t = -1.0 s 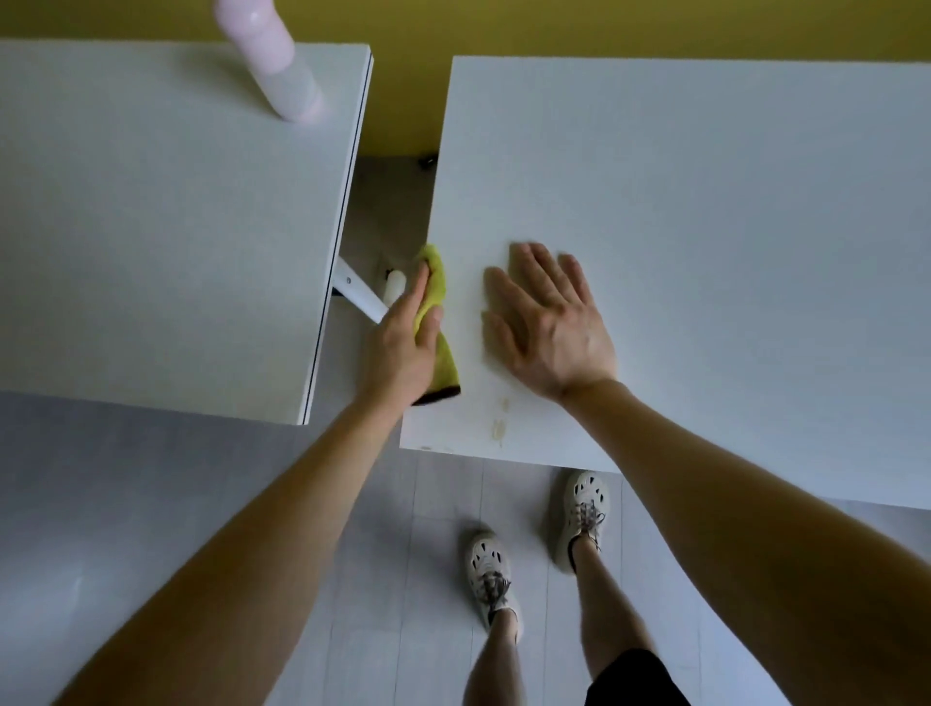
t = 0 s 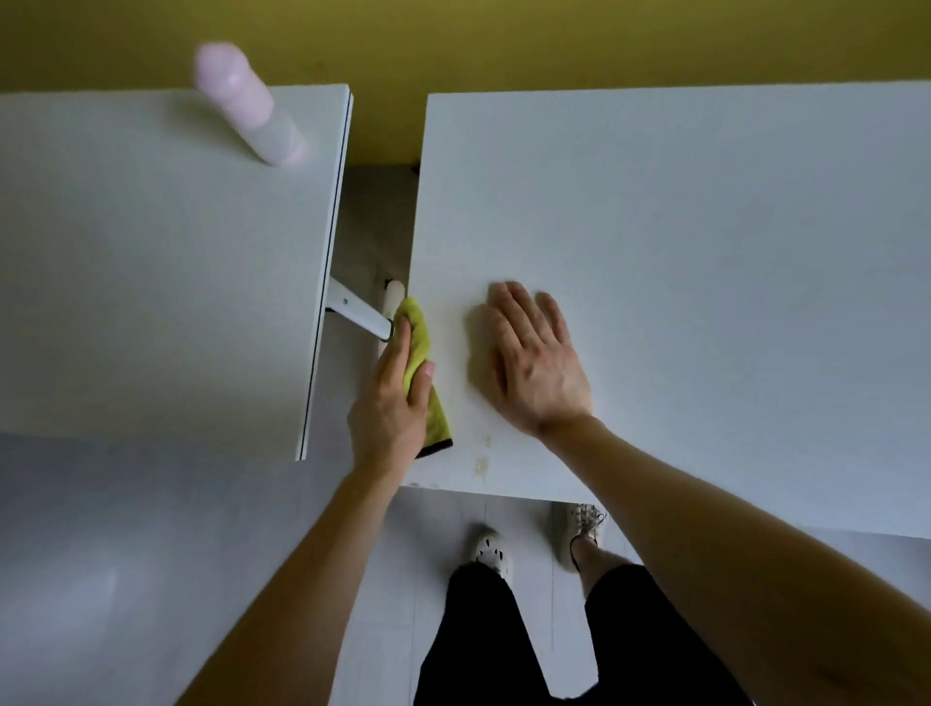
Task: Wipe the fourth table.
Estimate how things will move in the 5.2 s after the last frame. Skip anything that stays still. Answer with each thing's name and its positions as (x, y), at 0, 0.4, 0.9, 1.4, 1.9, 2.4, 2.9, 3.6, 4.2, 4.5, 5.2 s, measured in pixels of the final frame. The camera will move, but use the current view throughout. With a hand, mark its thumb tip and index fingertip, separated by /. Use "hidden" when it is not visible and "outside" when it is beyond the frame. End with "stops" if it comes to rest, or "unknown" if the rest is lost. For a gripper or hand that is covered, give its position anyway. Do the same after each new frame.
yellow-green cloth with black trim: (422, 378) (425, 312) (538, 387) (547, 468) (486, 463) (575, 469) (580, 473) (575, 469) (642, 475) (825, 486) outside
left hand: (430, 358)/(407, 316) (438, 323)/(435, 260) (423, 427)/(533, 332) (510, 412)/(565, 390) (525, 411)/(576, 395) (526, 407)/(577, 401) (524, 412)/(578, 405) (525, 405)/(575, 396) (524, 406)/(572, 392) (741, 370)/(779, 357) outside
right hand: (494, 343)/(499, 299) (506, 342)/(498, 305) (469, 371)/(550, 358) (499, 485)/(575, 479) (483, 451)/(532, 499) (577, 478)/(604, 498) (609, 489)/(617, 488) (584, 462)/(645, 498) (657, 472)/(722, 509) (872, 489)/outside outside

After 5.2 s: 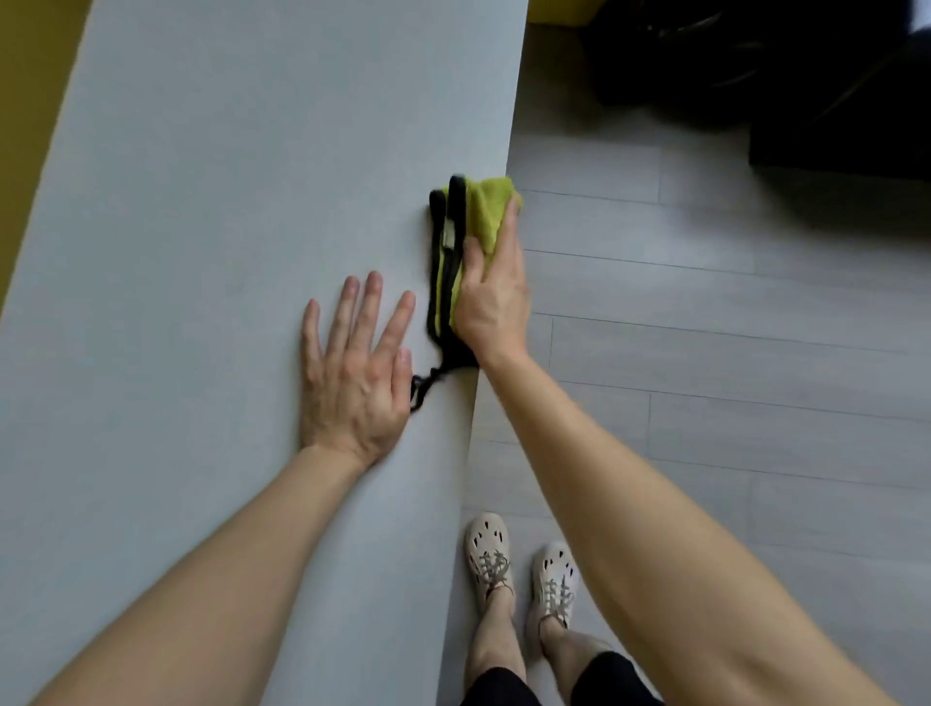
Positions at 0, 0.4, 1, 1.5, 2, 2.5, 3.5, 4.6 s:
yellow-green cloth with black trim: (470, 262) (480, 153) (494, 59) (502, 2) outside outside outside outside
left hand: (400, 349)/(402, 293) (398, 349)/(399, 292) (427, 96)/(417, 42) (425, 103)/(415, 45) outside outside outside outside
right hand: (471, 238)/(511, 198) (486, 125)/(527, 87) (499, 20)/outside outside outside outside outside outside

